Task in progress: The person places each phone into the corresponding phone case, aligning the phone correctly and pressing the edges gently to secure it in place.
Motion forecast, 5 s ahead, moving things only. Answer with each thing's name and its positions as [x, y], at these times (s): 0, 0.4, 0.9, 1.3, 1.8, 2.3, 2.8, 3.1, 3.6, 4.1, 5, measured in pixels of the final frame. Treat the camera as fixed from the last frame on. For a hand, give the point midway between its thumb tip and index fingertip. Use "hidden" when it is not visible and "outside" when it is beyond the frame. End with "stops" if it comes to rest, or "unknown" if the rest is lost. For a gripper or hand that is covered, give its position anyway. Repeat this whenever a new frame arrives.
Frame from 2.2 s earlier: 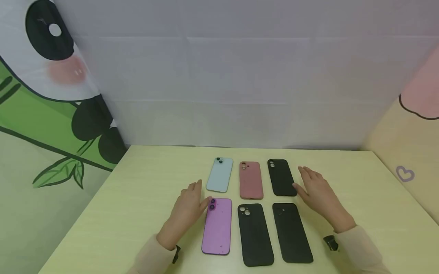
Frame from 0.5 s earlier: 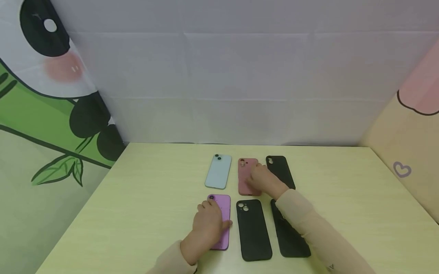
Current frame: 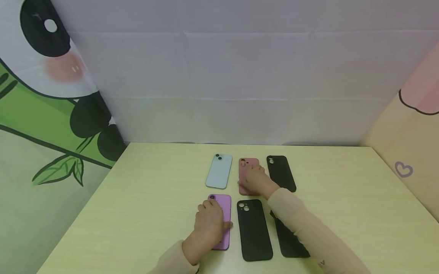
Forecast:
purple phone: [221, 222] [221, 222] [221, 222] [221, 219] [221, 219] [220, 219] [219, 219] [220, 219] [220, 217] [220, 207] [225, 185]
left hand: [215, 212] [215, 213] [214, 212] [213, 211] [214, 212] [208, 208] [204, 207] [207, 203] [209, 202] [207, 194] [208, 174]
right hand: [240, 175] [239, 176] [239, 176] [241, 174] [244, 169] [247, 171] [248, 167] [248, 166] [251, 165] [254, 162] [250, 166]

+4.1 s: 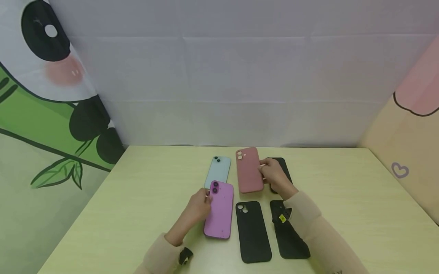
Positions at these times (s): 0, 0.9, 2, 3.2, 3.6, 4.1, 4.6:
purple phone: [219, 209] [224, 187] [224, 184] [224, 187] [224, 188] hidden hidden
pink phone case: [250, 170] [245, 175] [240, 178] [237, 181] stops
left hand: [205, 196] [206, 176] [212, 171] [216, 172] stops
right hand: [253, 164] [249, 168] [243, 172] [239, 175] stops

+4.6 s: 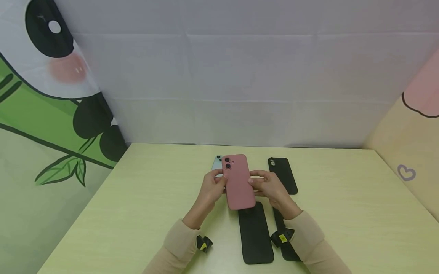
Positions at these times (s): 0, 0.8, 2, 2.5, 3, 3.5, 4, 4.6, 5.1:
pink phone case: [239, 181] [232, 177] [234, 173] [237, 171] [237, 170] [237, 171] [239, 172] [245, 172] [244, 171]
left hand: [221, 172] [214, 168] [220, 174] [224, 180] [226, 184] [225, 184] [226, 185] [229, 188] [230, 186]
right hand: [242, 177] [237, 188] [239, 185] [242, 181] [242, 181] [242, 184] [244, 177] stops

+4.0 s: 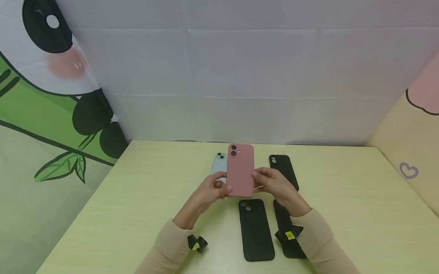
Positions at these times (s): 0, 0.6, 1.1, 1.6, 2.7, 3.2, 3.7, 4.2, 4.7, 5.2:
pink phone case: [240, 170] [246, 169] [244, 168] [245, 173] [245, 172] [245, 175] [246, 177] [247, 181] [245, 170] [250, 175]
left hand: [227, 182] [230, 185] [230, 183] [227, 184] [216, 174] [217, 178] [218, 179] [219, 178] [220, 175] [227, 184]
right hand: [244, 174] [250, 173] [248, 173] [259, 162] [259, 159] [262, 164] [260, 163] [258, 159] [259, 156] [264, 157]

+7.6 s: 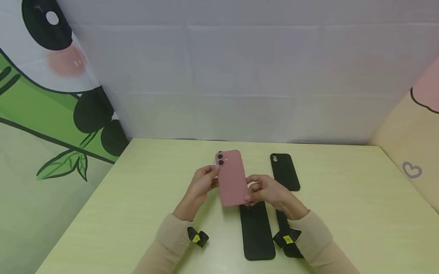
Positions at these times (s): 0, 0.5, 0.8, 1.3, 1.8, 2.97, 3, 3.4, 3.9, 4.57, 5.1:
pink phone case: [232, 178] [245, 167] [251, 167] [253, 171] [253, 172] stops
left hand: [215, 168] [229, 165] [235, 168] [238, 170] [238, 172] [238, 180] [238, 180] [234, 182] [239, 173] [220, 169] [216, 173]
right hand: [237, 192] [249, 177] [253, 177] [256, 180] [256, 180] [255, 184] [255, 184] [257, 179] [257, 179] [253, 190] [251, 205]

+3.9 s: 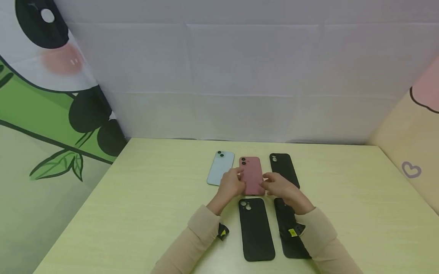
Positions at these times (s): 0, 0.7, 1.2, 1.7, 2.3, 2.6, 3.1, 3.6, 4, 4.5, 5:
light blue phone: [220, 166] [220, 166] [222, 166] [223, 165] [224, 164] [223, 165] [222, 169] [222, 169] [223, 168] [226, 169] [233, 172]
black phone case: [257, 229] [257, 229] [257, 229] [256, 229] [256, 230] [256, 230] [255, 227] [255, 226] [256, 222] [255, 208] [254, 197]
left hand: [237, 174] [218, 169] [214, 173] [215, 175] [215, 175] [216, 175] [208, 171] [206, 171] [209, 170] [212, 170] [220, 175]
right hand: [255, 179] [251, 191] [249, 206] [247, 210] [247, 211] [247, 210] [249, 200] [249, 197] [252, 191] [256, 181] [259, 172]

